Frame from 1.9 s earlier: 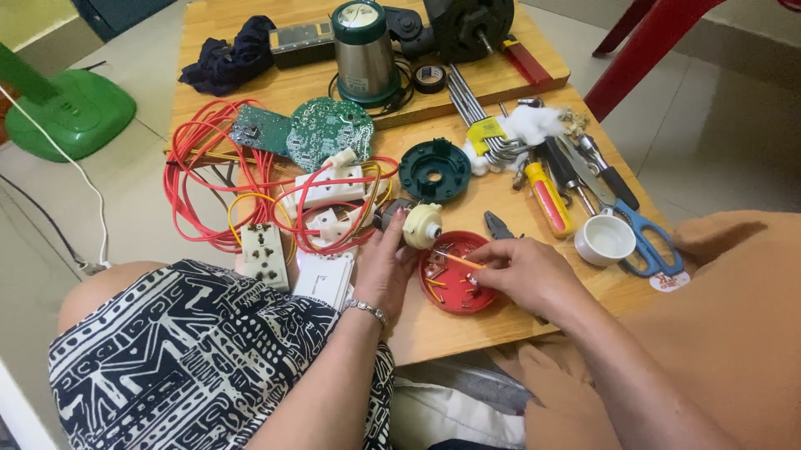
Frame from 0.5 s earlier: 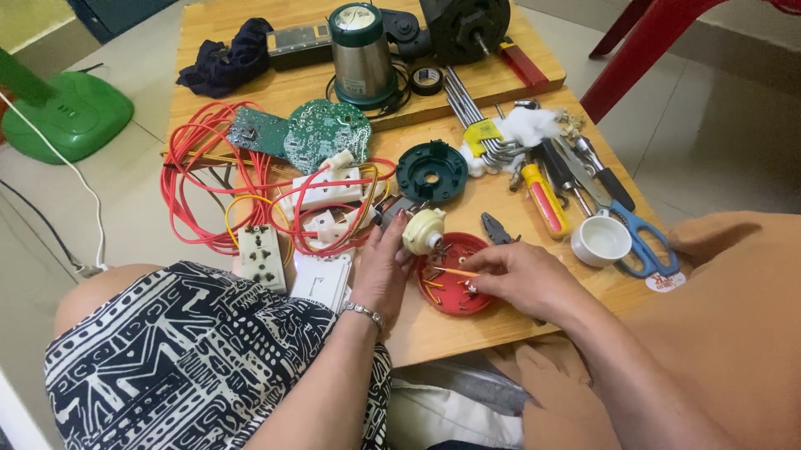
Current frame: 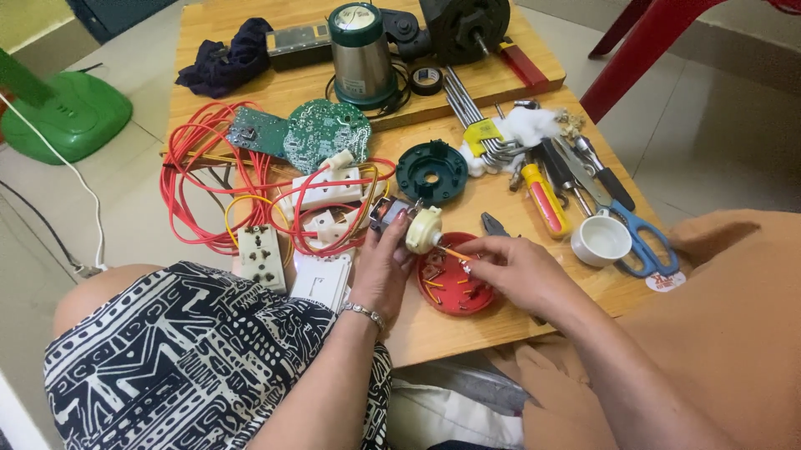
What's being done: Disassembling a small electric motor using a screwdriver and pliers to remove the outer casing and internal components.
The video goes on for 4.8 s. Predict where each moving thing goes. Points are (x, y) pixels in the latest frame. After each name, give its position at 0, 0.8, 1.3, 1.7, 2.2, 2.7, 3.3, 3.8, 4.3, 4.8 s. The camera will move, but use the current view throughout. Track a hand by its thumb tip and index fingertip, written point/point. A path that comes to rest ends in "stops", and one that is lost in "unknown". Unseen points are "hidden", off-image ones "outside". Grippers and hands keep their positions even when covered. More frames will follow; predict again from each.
thin orange screwdriver: (461, 256) (456, 256) (445, 258) (445, 258) stops
cream plastic motor cover: (425, 231) (417, 216) (419, 221) stops
left hand: (407, 213)/(398, 208) (392, 203)/(377, 219) (401, 214)/(396, 214) (405, 213)/(396, 215) (411, 216)/(398, 215) (409, 214)/(397, 215) (417, 217)/(395, 213) stops
right hand: (472, 275)/(464, 257) (475, 275)/(464, 261) (466, 273)/(457, 261) (464, 271)/(455, 264) (462, 271)/(450, 265) (463, 275)/(455, 260) (458, 279)/(449, 265) (458, 277)/(449, 269) (450, 279)/(437, 265) (463, 272)/(450, 265)

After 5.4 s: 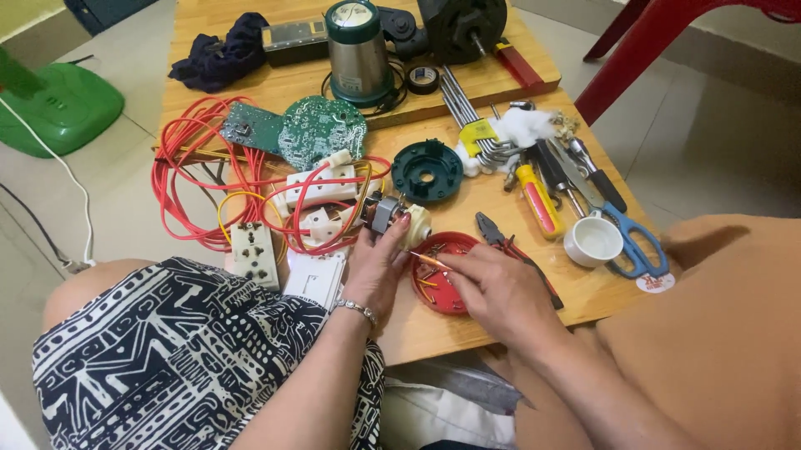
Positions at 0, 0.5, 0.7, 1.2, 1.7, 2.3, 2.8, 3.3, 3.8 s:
left hand: (417, 216)/(389, 214) (418, 218)/(391, 213) (414, 217)/(389, 213) (413, 213)/(388, 213) (411, 211)/(384, 218) (406, 209)/(381, 220) (408, 211)/(377, 220) (410, 208)/(372, 225) (408, 210)/(382, 220)
right hand: (454, 275)/(441, 262) (459, 281)/(453, 278) (455, 279)/(446, 266) (460, 276)/(452, 265) (461, 271)/(447, 273) (459, 277)/(441, 258) (460, 277)/(453, 266) (451, 273)/(448, 281) (459, 270)/(452, 270)

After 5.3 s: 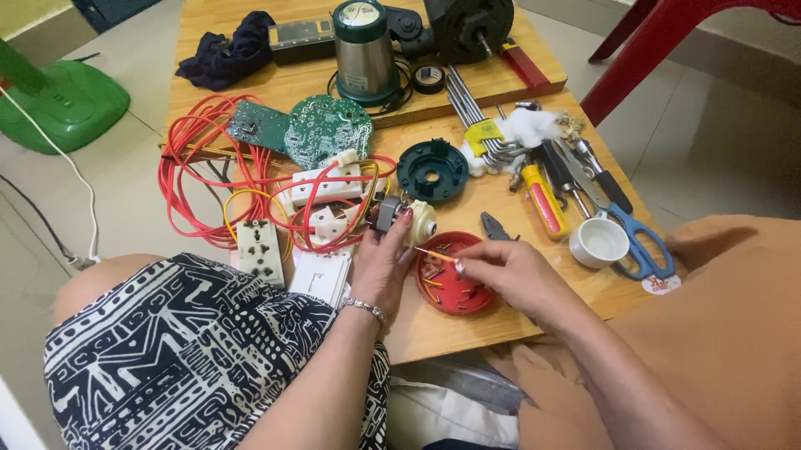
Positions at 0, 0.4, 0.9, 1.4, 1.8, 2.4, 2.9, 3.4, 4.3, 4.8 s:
thin orange screwdriver: (444, 257) (451, 259) (450, 257) (448, 259) (455, 260) (461, 259) (456, 260) (448, 258) (465, 254) (466, 233)
left hand: (416, 210)/(391, 218) (416, 211)/(392, 216) (416, 207)/(386, 217) (415, 203)/(373, 226) (419, 210)/(391, 221) (424, 209)/(392, 217) (425, 205)/(389, 218) (421, 206)/(382, 218) (423, 208)/(391, 218) (416, 213)/(395, 217)
right hand: (465, 270)/(457, 264) (466, 275)/(461, 262) (464, 273)/(462, 263) (467, 268)/(460, 273) (466, 279)/(463, 265) (470, 279)/(463, 261) (466, 281)/(466, 268) (466, 270)/(460, 262) (480, 267)/(480, 260) (444, 252)/(458, 238)

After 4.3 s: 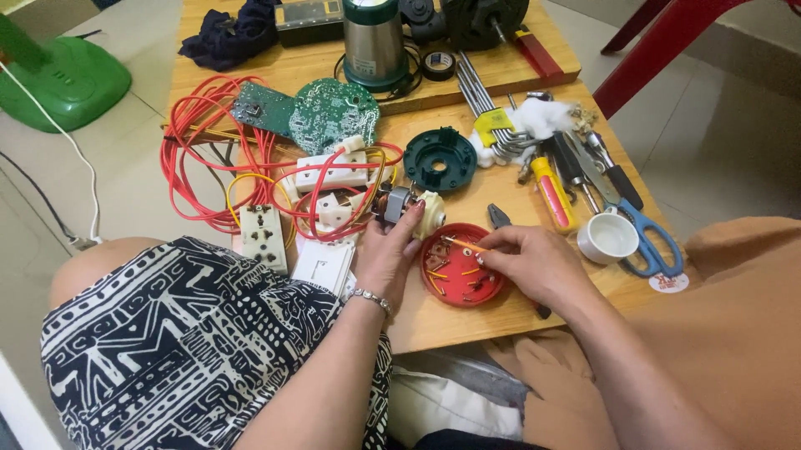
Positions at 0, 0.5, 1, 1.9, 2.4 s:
small electric motor: (397, 205) (396, 207) (414, 207) (400, 208) (402, 208)
thin orange screwdriver: (471, 246) (472, 225) (464, 227) (489, 212) (504, 210)
cream plastic motor cover: (432, 214) (429, 218) (448, 223) (472, 220) (498, 214)
left hand: (430, 198)/(395, 207) (422, 203)/(400, 206) (453, 226)/(414, 198) (407, 194)/(384, 216) (408, 208)/(411, 209)
right hand: (485, 260)/(485, 253) (450, 243)/(463, 230) (439, 244)/(465, 218) (458, 234)/(482, 211) (489, 231)/(517, 200)

